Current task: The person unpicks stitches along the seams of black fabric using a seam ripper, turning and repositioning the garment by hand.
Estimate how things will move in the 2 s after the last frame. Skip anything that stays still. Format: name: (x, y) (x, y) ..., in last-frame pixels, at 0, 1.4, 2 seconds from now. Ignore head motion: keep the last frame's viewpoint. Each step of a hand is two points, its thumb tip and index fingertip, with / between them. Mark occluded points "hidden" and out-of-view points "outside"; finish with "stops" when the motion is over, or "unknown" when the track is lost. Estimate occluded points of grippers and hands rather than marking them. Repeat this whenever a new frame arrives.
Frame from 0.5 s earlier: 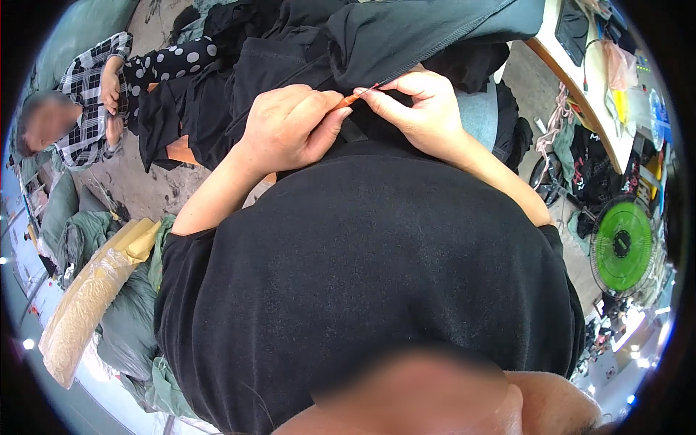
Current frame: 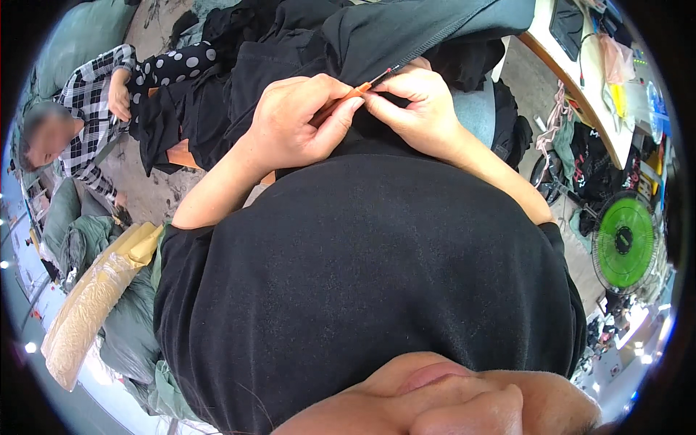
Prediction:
orange-handled seam ripper: (357, 91) (445, 21) (413, 25)
black garment: (375, 46) (454, 42) (449, 38)
left hand: (355, 102)/(356, 92) (444, 41)/(442, 39) (435, 52)/(429, 34)
right hand: (364, 100)/(359, 91) (358, 110)/(357, 105) (388, 111)/(394, 104)

